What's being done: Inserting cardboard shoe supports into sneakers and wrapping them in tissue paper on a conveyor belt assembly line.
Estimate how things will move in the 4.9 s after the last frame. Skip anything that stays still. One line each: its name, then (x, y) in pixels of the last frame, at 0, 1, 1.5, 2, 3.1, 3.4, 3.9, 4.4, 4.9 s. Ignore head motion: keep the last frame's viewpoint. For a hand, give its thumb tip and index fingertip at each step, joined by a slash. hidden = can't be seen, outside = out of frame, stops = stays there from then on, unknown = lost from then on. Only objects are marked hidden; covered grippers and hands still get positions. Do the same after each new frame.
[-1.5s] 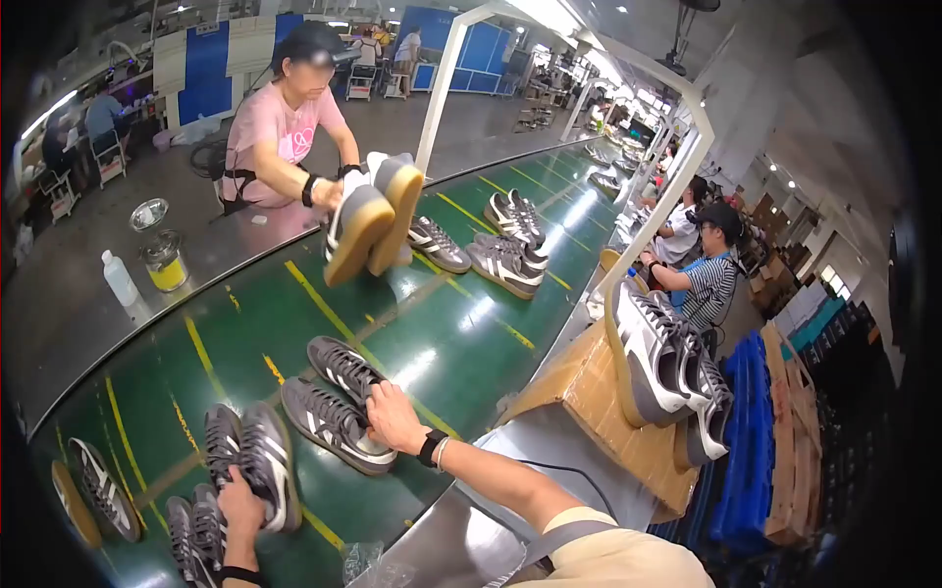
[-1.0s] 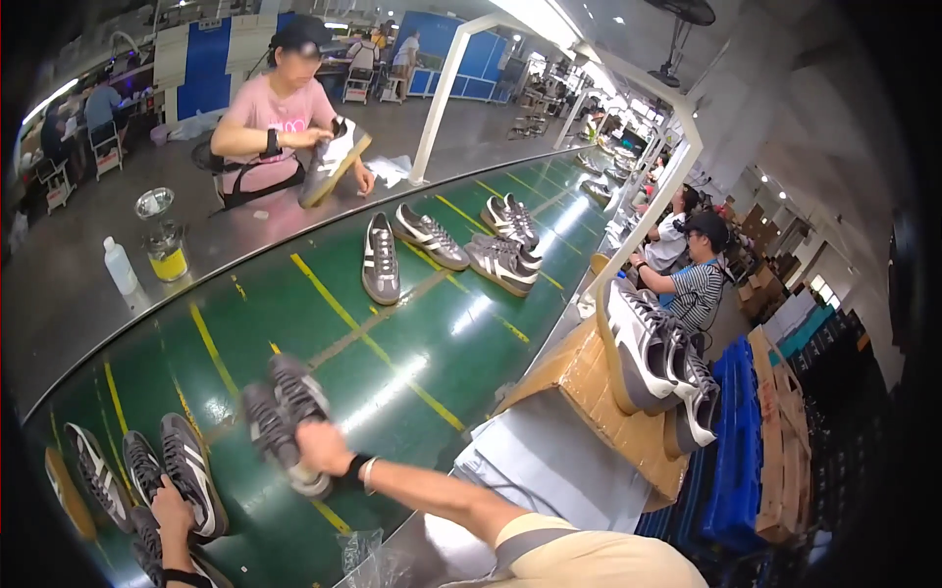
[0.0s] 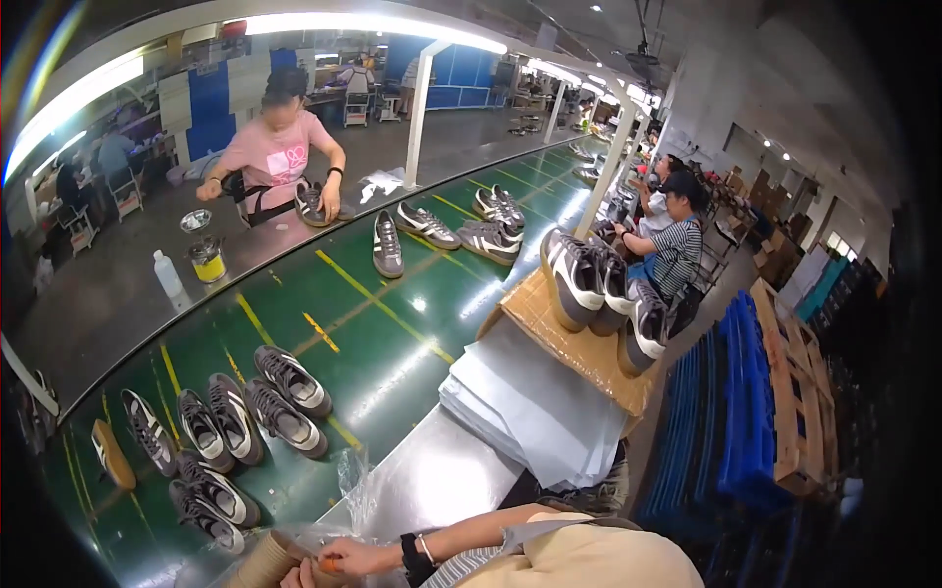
brown cardboard shoe support: (312, 563) (490, 519) (475, 408) (472, 412) (452, 407) (434, 406) (449, 435) (451, 437) hidden
white tissue paper sheet: (533, 404) (533, 404) (511, 437) (518, 435) (517, 420) (492, 439) (495, 460) (495, 470) (480, 440)
left hand: outside/(306, 562) (497, 539)/(493, 522) (487, 420)/(471, 415) (488, 428)/(473, 419) (464, 408)/(448, 396) (445, 406)/(419, 390) (477, 447)/(457, 448) (484, 453)/(463, 463) (465, 424)/(433, 390)
right hand: (322, 567)/(331, 570) (496, 395)/(498, 368) (502, 398)/(503, 389) (523, 386)/(521, 385) (533, 376)/(531, 370) (476, 391)/(476, 391) (484, 440)/(485, 412) (508, 426)/(499, 414) (441, 386)/(436, 350)

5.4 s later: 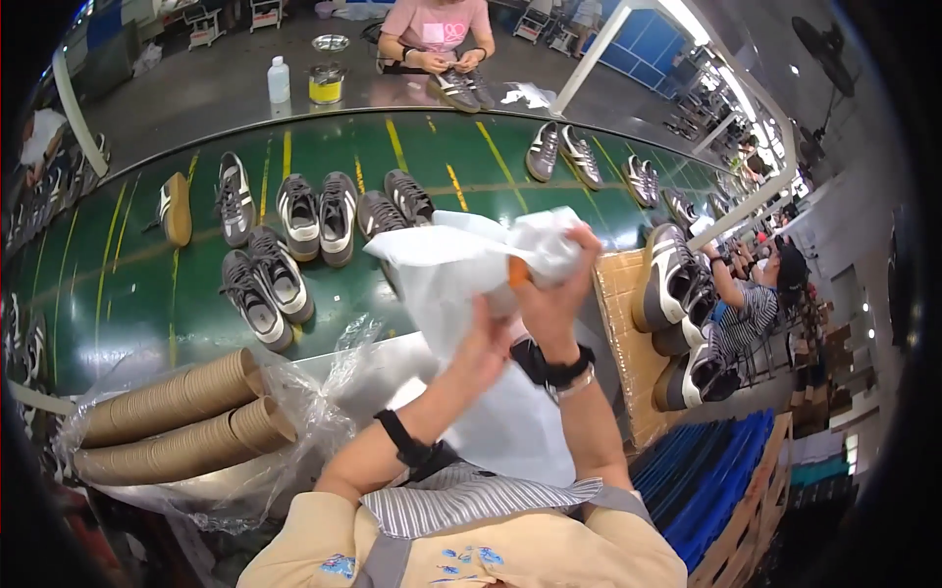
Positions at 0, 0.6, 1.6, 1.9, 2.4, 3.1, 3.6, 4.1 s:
pair of grey sneakers: (395, 206) (395, 206) (403, 220) (419, 227) (406, 214) stops
brown cardboard shoe support: hidden (478, 240) (432, 224) hidden hidden hidden hidden hidden
white tissue paper sheet: (471, 279) (478, 237) (432, 224) hidden hidden hidden hidden hidden
brown cardboard shoe support: hidden hidden hidden hidden (211, 367) (245, 367) (336, 342) (455, 330)
white tissue paper sheet: hidden (491, 402) (491, 402) (491, 402) (491, 402) (491, 402) (455, 399) (477, 389)
left hand: (483, 295)/(509, 290) (483, 265)/(482, 244) (422, 201)/(422, 192) (372, 201)/(372, 185) (221, 394)/(211, 345) (217, 391)/(207, 333) (344, 349)/(344, 330) (455, 327)/(452, 305)
right hand: (511, 259)/(564, 228) (465, 228)/(488, 194) (435, 233)/(443, 215) (447, 213)/(453, 199) (285, 336)/(278, 328) (270, 359)/(268, 362) (532, 385)/(552, 379) (494, 380)/(494, 362)

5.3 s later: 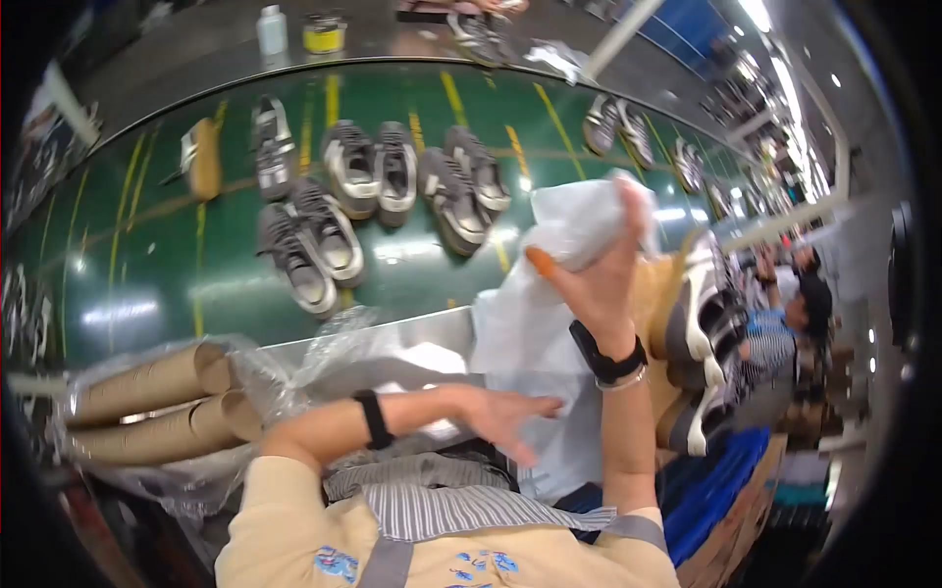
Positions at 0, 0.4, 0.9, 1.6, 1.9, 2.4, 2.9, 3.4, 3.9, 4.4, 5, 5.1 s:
pair of grey sneakers: (371, 171) (371, 171) (371, 171) (371, 171) (371, 171) (371, 171) (371, 171) (371, 171) (371, 171) (392, 180) (371, 126) (321, 125)
pair of grey sneakers: (311, 247) (311, 247) (311, 247) (311, 247) (311, 247) (313, 236) (310, 235) (311, 245) (331, 236) stops
grey sneaker with gum sole: (200, 159) (200, 159) (200, 159) (200, 159) (200, 159) (200, 159) (200, 159) (200, 167) (234, 155) (250, 160) (217, 106) (177, 152)
grey sneaker with gum sole: (272, 147) (272, 147) (272, 147) (272, 147) (272, 147) (272, 147) (272, 147) (272, 147) (272, 147) (286, 151) (217, 158) (194, 172)
brown cardboard shoe support: hidden (525, 240) (497, 247) (338, 268) (332, 252) (308, 273) (295, 279) hidden hidden hidden hidden hidden
white tissue paper sheet: (556, 294) (475, 245) (408, 225) (360, 267) (353, 256) (330, 284) (320, 291) hidden hidden hidden hidden hidden
left hand: (511, 455)/(551, 397) (416, 243)/(423, 219) (378, 255)/(404, 229) (344, 272)/(335, 237) (321, 242)/(320, 223) (307, 265)/(301, 249) (303, 264)/(296, 252) (205, 177)/(182, 176) (244, 124)/(228, 117) (269, 119)/(247, 126) (204, 134)/(210, 114) (175, 168)/(179, 159)
right hand: (539, 249)/(625, 181) (494, 275)/(595, 227) (440, 270)/(551, 216) (344, 311)/(377, 256) (348, 290)/(366, 250) (328, 292)/(333, 263) (307, 316)/(311, 279) (293, 227)/(303, 213) (283, 176)/(308, 155) (396, 191)/(433, 175) (361, 140)/(386, 134) (314, 141)/(338, 131)

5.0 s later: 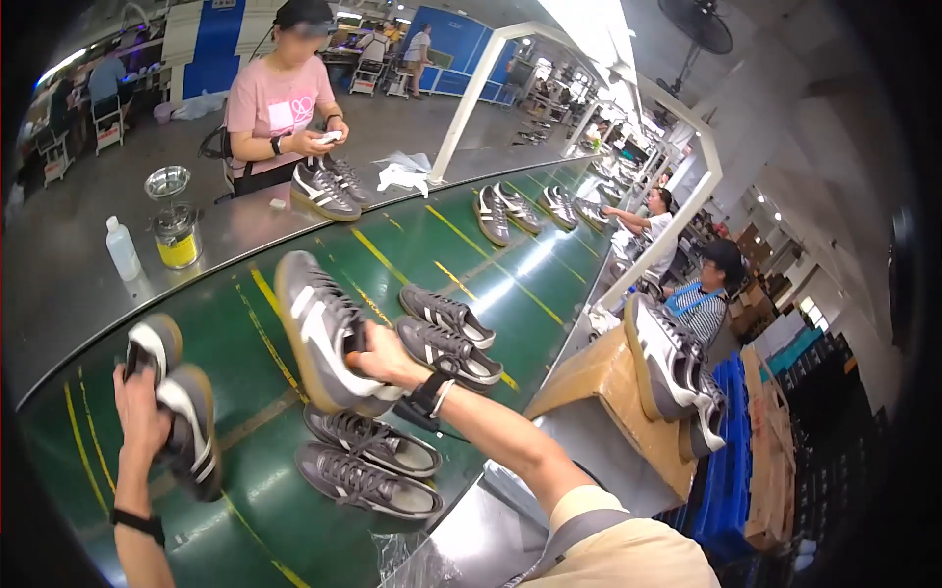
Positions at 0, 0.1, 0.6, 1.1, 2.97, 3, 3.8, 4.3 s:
pair of grey sneakers: (333, 332) (286, 352) (225, 508) (262, 472) stops
grey sneaker with gum sole: (150, 360) (136, 430) (136, 576) (154, 559) stops
grey sneaker with gum sole: (191, 429) (173, 452) (170, 557) (192, 538) stops
brown cardboard shoe support: hidden hidden hidden outside hidden hidden (516, 502) (515, 442)
white tissue paper sheet: (589, 448) (589, 448) (589, 448) (589, 448) (561, 509) (547, 496) (502, 502) (507, 440)
left hand: (160, 405)/(154, 378) (151, 458)/(149, 446) outside outside (539, 520)/(536, 492) (533, 533)/(535, 501) (523, 485)/(516, 461) (509, 446)/(502, 428)
right hand: (349, 358)/(362, 340) (309, 381)/(320, 358) (267, 536)/(254, 510) outside (545, 520)/(547, 453) (541, 511)/(542, 463) (569, 533)/(599, 493) (532, 479)/(538, 426)

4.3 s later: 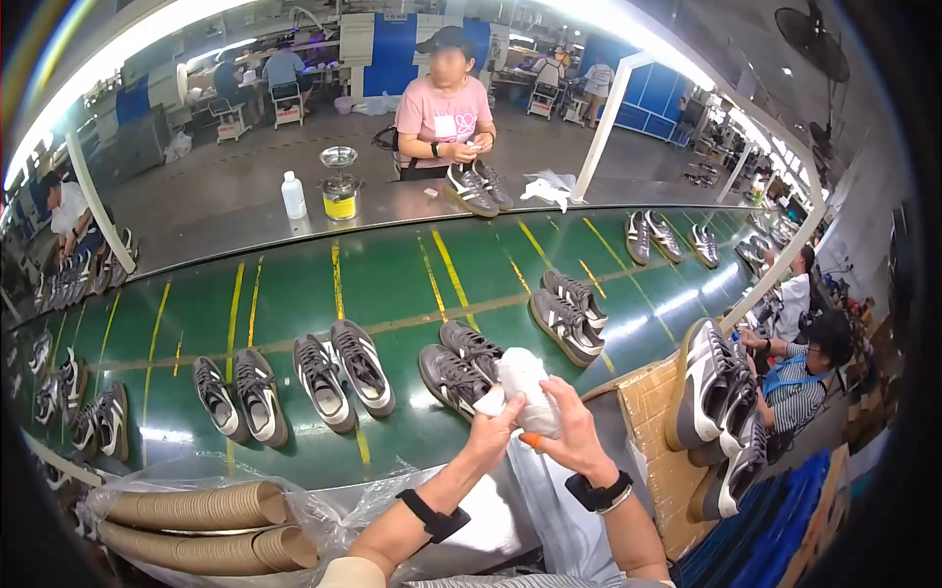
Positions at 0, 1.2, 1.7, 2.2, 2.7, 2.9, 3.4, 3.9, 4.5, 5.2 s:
pair of grey sneakers: (343, 375) (343, 375) (343, 375) (343, 375) (343, 375) (343, 375) (343, 375) (357, 370) (303, 383) (321, 376)
pair of grey sneakers: (462, 370) (461, 377) (461, 389) (466, 384) (467, 383) (469, 366) (450, 351) (467, 343) stops
grey sneaker with gum sole: (219, 398) (219, 398) (219, 398) (219, 398) (219, 398) (219, 398) (219, 398) (216, 389) (183, 392) (205, 397)
grey sneaker with gum sole: (259, 397) (259, 397) (259, 397) (259, 397) (259, 397) (259, 397) (259, 397) (269, 398) (232, 405) (249, 400)
brown cardboard shoe support: (527, 394) (527, 416) (517, 411) (501, 397) hidden hidden hidden hidden hidden hidden
white tissue paper sheet: (523, 391) (533, 428) (529, 426) (514, 410) hidden hidden hidden hidden hidden hidden
left hand: (522, 396)/(526, 383) (475, 397)/(482, 389) (486, 392)/(492, 372) (494, 374)/(489, 362) (451, 422)/(429, 393) (453, 393)/(434, 365) (388, 375)/(380, 362) (265, 414)/(237, 393) (218, 395)/(207, 381) (217, 509)/(211, 491)
right hand: (527, 434)/(546, 383) (541, 437)/(542, 413) (527, 415)/(528, 399) (497, 405)/(511, 388) (500, 393)/(509, 365) (498, 377)/(505, 345) (481, 347)/(479, 327) (364, 389)/(370, 367) (307, 385)/(324, 371) (332, 379)/(331, 374)

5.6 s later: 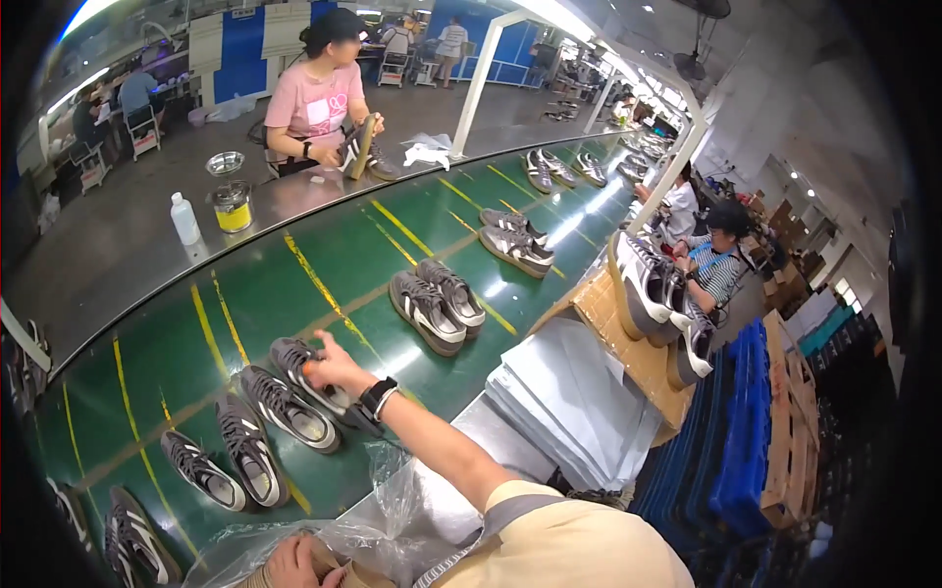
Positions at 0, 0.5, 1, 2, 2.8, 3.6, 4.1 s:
brown cardboard shoe support: hidden (307, 558) (397, 548) hidden hidden (366, 412) (314, 400)
white tissue paper sheet: (574, 397) (574, 397) (574, 397) (546, 383) (507, 351) (364, 409) (318, 400)
left hand: (342, 571)/(306, 538) (324, 568)/(292, 538) (377, 554)/(364, 524) (540, 408)/(520, 379) (491, 389)/(491, 372) (306, 404)/(289, 383) (303, 387)/(293, 376)
right hand: (311, 360)/(318, 330) (308, 559)/(310, 557) (437, 506)/(437, 498) (532, 400)/(544, 354) (526, 401)/(572, 333) (383, 424)/(376, 390) (319, 409)/(317, 379)

